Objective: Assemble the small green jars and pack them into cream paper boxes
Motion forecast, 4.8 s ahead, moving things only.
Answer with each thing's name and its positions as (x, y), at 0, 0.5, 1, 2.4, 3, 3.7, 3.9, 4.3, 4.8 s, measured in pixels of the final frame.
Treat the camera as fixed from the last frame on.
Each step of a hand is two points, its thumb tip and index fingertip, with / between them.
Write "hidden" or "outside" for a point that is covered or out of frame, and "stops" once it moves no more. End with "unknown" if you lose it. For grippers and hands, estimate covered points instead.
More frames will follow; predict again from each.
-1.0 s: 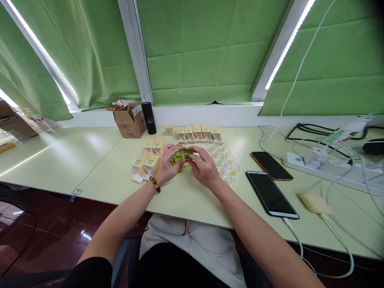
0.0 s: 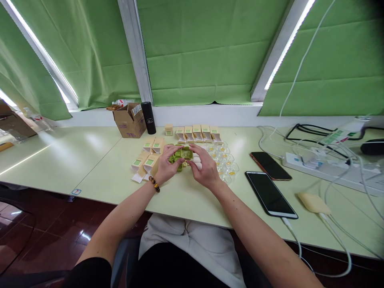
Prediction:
small green jar base: (187, 154) (185, 156) (187, 153) (175, 148) (176, 148) (179, 149) (180, 149) (183, 151) (185, 154)
white rounded jar insert: hidden hidden hidden (206, 174) (196, 151) (192, 155) stops
left hand: (185, 158)/(184, 147) (180, 151)/(179, 164) (180, 153)/(181, 146) (170, 146)/(174, 149) (170, 146)/(175, 146) (175, 149)/(178, 144) (177, 150)/(179, 145) (183, 157)/(182, 146) (187, 161)/(185, 148)
right hand: (190, 160)/(188, 149) (189, 160)/(185, 150) (187, 159)/(188, 149) (212, 173)/(209, 171) (201, 148)/(197, 150) (186, 159)/(189, 147) (186, 158)/(191, 147) (190, 152)/(190, 149) (189, 154)/(188, 151)

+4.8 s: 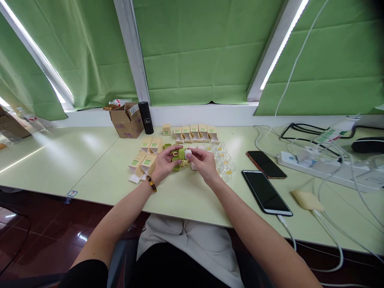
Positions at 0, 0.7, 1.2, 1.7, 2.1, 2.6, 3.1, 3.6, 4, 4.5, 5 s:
white rounded jar insert: (188, 154) (189, 154) (185, 154) (181, 156) (182, 158) (181, 157) (183, 157) (183, 158) (182, 157) stops
left hand: (184, 161)/(182, 148) (186, 162)/(183, 149) (185, 159)/(183, 146) (183, 157)/(186, 150) (183, 158)/(187, 151) (184, 156)/(185, 150) (185, 156)/(188, 153) (185, 157)/(188, 153) (185, 156)/(184, 150) stops
right hand: (186, 153)/(185, 151) (186, 152)/(185, 152) (182, 155)/(182, 155) (185, 159)/(180, 152) (184, 160)/(179, 152) stops

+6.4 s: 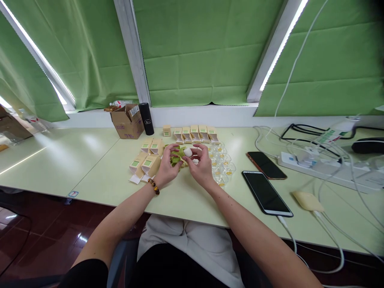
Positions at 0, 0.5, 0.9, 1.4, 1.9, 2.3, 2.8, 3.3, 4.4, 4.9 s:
small green jar base: (181, 153) (179, 151) (173, 148) (168, 147) (172, 150) (173, 151) (169, 149) (169, 150) (178, 152) (181, 156)
white rounded jar insert: (188, 152) (180, 147) (173, 143) (168, 142) (172, 145) (173, 146) (169, 145) (169, 146) (182, 152) hidden
clear plastic jar cover: hidden hidden hidden hidden (218, 184) (218, 182) (192, 150) (192, 154) (188, 155) (187, 157)
left hand: (184, 161)/(179, 146) (179, 151)/(177, 145) (167, 143)/(172, 148) (162, 143)/(167, 146) (168, 146)/(169, 147) (169, 147)/(171, 147) (165, 146)/(165, 148) (165, 146)/(167, 148) (180, 157)/(175, 142) (183, 161)/(180, 146)
right hand: (183, 156)/(192, 147) (190, 154)/(192, 148) (195, 150)/(191, 150) (191, 147)/(186, 145) (211, 165)/(211, 166) (224, 179)/(222, 184) (191, 148)/(194, 149) (187, 157)/(194, 145) (187, 153)/(187, 151) (186, 153)/(185, 152)

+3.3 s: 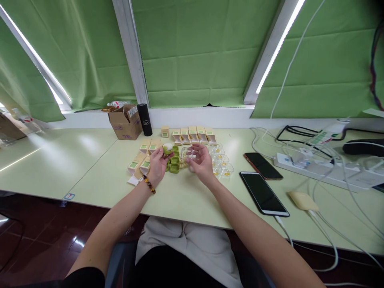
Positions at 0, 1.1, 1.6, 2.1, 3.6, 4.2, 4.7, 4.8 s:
small green jar base: (167, 151) (176, 153) (180, 157) (180, 158) (182, 152) stops
white rounded jar insert: (168, 147) (181, 153) hidden hidden hidden hidden hidden hidden
clear plastic jar cover: (191, 155) (187, 156) (186, 158) (185, 158) (183, 153) stops
left hand: (164, 147)/(165, 149) (179, 158)/(173, 143) (182, 162)/(178, 147) (182, 163)/(179, 149) (181, 156)/(177, 147) (181, 156)/(177, 148) (179, 156)/(179, 150) (177, 156)/(179, 149)
right hand: (185, 158)/(193, 147) (186, 154)/(185, 152) (185, 155)/(184, 153) (184, 155)/(184, 154) (186, 157)/(188, 149) (183, 160)/(186, 147) (181, 160)/(185, 148) (186, 156)/(189, 146)

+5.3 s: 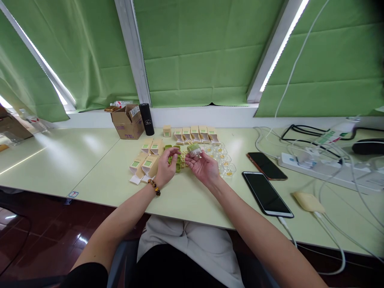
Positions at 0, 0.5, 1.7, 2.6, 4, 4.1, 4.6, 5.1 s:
small green jar base: (193, 149) (187, 150) (188, 172) stops
clear plastic jar cover: (195, 151) (188, 152) (187, 174) stops
cream paper box with green label: (178, 134) (178, 134) (178, 134) (178, 134) (193, 137) (193, 140) (193, 142) (186, 151)
left hand: (177, 154)/(178, 150) (181, 155)/(180, 150) (193, 183)/(186, 173) (175, 145)/(177, 136) (182, 162)/(190, 147) (183, 164)/(192, 150) (188, 151)/(185, 139) (177, 156)/(178, 155)
right hand: (202, 148)/(191, 152) (185, 158)/(192, 149) (203, 155)/(204, 147) (202, 154)/(202, 147) (195, 146)/(200, 140) (197, 147)/(203, 141) (192, 152)/(196, 138) (192, 160)/(190, 155)

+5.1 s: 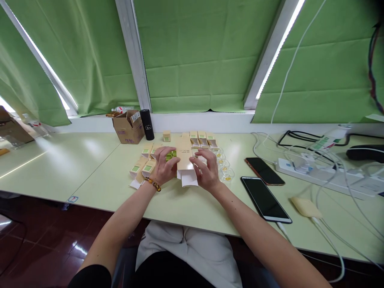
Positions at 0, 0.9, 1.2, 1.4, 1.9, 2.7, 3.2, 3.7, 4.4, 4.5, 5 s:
cream paper box with green label: (185, 156) (187, 153) (186, 154) (187, 154) (188, 156) (191, 160) (186, 154) (185, 154) (186, 154) (186, 154) (186, 146)
left hand: (177, 161)/(177, 160) (183, 158)/(177, 147) (178, 159)/(182, 149) (183, 162)/(183, 147) (185, 161)/(184, 150) (191, 174)/(188, 147) (184, 161)/(181, 150) (184, 161)/(180, 151) (185, 161)/(181, 154) (185, 161)/(181, 155) (182, 158)/(179, 146)
right hand: (191, 165)/(189, 160) (193, 161)/(193, 152) (197, 162)/(191, 150) (195, 162)/(192, 149) (193, 161)/(191, 151) (195, 157)/(194, 149) (191, 163)/(190, 151) (188, 165)/(188, 153) (191, 162)/(188, 153) (191, 161)/(188, 153) (191, 165)/(196, 145)

